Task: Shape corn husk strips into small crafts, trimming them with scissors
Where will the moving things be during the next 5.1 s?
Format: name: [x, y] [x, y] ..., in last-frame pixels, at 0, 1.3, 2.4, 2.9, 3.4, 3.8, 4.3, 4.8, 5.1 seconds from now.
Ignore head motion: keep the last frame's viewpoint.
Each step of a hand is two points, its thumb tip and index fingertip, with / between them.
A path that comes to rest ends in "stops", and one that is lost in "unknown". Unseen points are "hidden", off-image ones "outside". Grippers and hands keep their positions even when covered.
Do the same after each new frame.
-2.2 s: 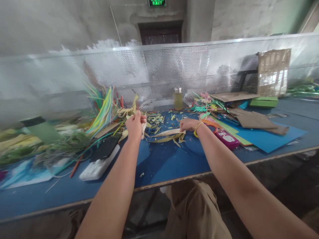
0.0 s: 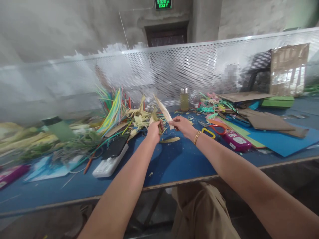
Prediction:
pale cream corn husk strip: [164, 111] [159, 130] [160, 142] [159, 142] [159, 140] [156, 143] [156, 144] [154, 142] [158, 142]
yellow-green corn husk strip: [156, 119] [140, 116] [164, 118] [165, 119] [167, 121] [169, 123] [171, 122] [164, 118] [159, 117]
left hand: [162, 120]/[162, 121] [147, 114]/[147, 119] unknown
right hand: [168, 123]/[173, 123] [162, 142]/[163, 137] [169, 123]/[171, 124] [172, 126]/[174, 128] [171, 126]/[170, 127] [172, 127]/[173, 128] [171, 126]/[171, 129] [175, 120]/[175, 123] [163, 129]/[165, 130]

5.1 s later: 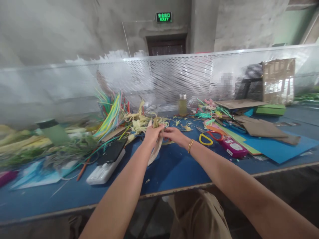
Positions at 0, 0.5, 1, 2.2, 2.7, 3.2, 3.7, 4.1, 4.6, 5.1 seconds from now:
pale cream corn husk strip: [156, 148] [161, 149] [168, 135] [159, 129] [158, 130] [159, 127] [164, 127] [164, 128] stops
yellow-green corn husk strip: [158, 123] [155, 128] [155, 121] [152, 124] [151, 126] [150, 124] [156, 125] [157, 126] [160, 126] [161, 125]
left hand: [165, 126]/[164, 126] [158, 125]/[156, 126] [163, 123]/[162, 128] [162, 126]/[160, 128] [160, 125]/[157, 128] [161, 125]/[158, 127] [168, 132]/[164, 131] stops
right hand: [162, 135]/[164, 136] [157, 136]/[163, 138] [170, 127]/[173, 130] [162, 139]/[164, 138] [159, 138]/[162, 141] [160, 137]/[163, 142] [167, 131]/[168, 131] [169, 132]/[168, 134] stops

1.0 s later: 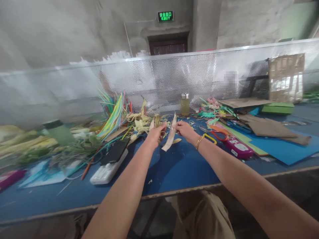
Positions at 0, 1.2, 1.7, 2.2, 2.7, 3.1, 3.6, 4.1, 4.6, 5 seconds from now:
pale cream corn husk strip: [171, 135] [161, 129] [160, 130] [161, 127] [166, 127] [167, 128] [167, 130] [167, 130] [157, 127] [169, 130]
yellow-green corn husk strip: [158, 121] [154, 125] [154, 126] [153, 124] [158, 125] [159, 126] [162, 126] [164, 125] [149, 121] [164, 126]
left hand: [165, 123]/[165, 128] [164, 126]/[162, 128] [162, 125]/[159, 128] [164, 125]/[161, 127] [171, 132]/[167, 131] [170, 132]/[167, 131] [172, 132]/[167, 133] [170, 133]/[166, 132] [162, 124]/[157, 127] [173, 132]/[170, 131]
right hand: [172, 127]/[176, 130] [165, 139]/[166, 138] [162, 138]/[165, 141] [163, 137]/[165, 142] [169, 131]/[170, 131] [171, 132]/[171, 134] [171, 133]/[173, 135] [171, 131]/[172, 134] [195, 120]/[195, 123] [167, 129]/[168, 131]

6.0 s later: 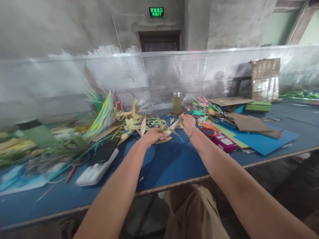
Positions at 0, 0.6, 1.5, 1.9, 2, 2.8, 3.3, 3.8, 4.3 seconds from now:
pale cream corn husk strip: [173, 127] [172, 113] [167, 112] [171, 111] [167, 114] [145, 132] [158, 122] [157, 124] [154, 124]
yellow-green corn husk strip: [162, 129] [158, 124] [157, 122] [152, 123] [152, 123] [148, 125] [154, 129] [154, 131] [149, 127]
left hand: [169, 134]/[167, 136] [166, 129]/[164, 129] [167, 128]/[162, 129] [159, 126]/[159, 124] [158, 126]/[159, 123] [158, 123]/[155, 124] [156, 123]/[155, 123] [156, 121]/[152, 123] [149, 120]/[146, 121]
right hand: [181, 113]/[182, 116] [166, 120]/[170, 124] [164, 119]/[166, 124] [167, 120]/[169, 121] [165, 122]/[168, 122] [153, 137]/[155, 138] [160, 130]/[162, 131] [156, 134]/[160, 133] [159, 133]/[160, 133]

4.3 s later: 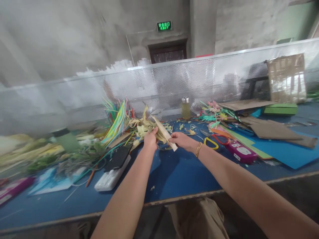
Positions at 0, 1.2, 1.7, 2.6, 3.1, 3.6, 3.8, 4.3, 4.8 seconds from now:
pale cream corn husk strip: [164, 131] [175, 124] [175, 123] [177, 125] [181, 122] [176, 126] [177, 125] [177, 124] [178, 127]
yellow-green corn husk strip: [159, 135] hidden [166, 128] [167, 129] [169, 126] [165, 129] stops
right hand: [169, 141]/[171, 141] [170, 132]/[172, 132] [172, 133]/[172, 131] [173, 135]/[176, 132] [173, 132]/[177, 132] [169, 134]/[173, 135] [170, 133]/[175, 134] [171, 133]/[176, 135] [174, 131]/[175, 129]

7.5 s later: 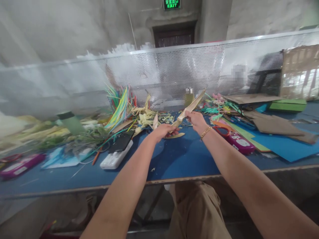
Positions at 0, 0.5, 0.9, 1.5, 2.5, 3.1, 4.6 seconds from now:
pale cream corn husk strip: [192, 107] [196, 109] [188, 111] [184, 112] [182, 112] [183, 118] [181, 123]
yellow-green corn husk strip: [178, 122] [180, 121] [171, 118] [177, 116] [185, 108] [187, 111] [183, 117]
left hand: [178, 129]/[179, 131] [177, 125]/[176, 127] [171, 128]/[171, 128] [175, 128]/[176, 128] [177, 127]/[175, 127] [178, 131]/[176, 131] [172, 132]/[171, 132]
right hand: [184, 113]/[187, 115] [189, 115]/[190, 115] [181, 116]/[183, 118] [177, 120]/[178, 121] [177, 120]/[178, 121] [184, 116]/[185, 116] [189, 110]/[189, 111]

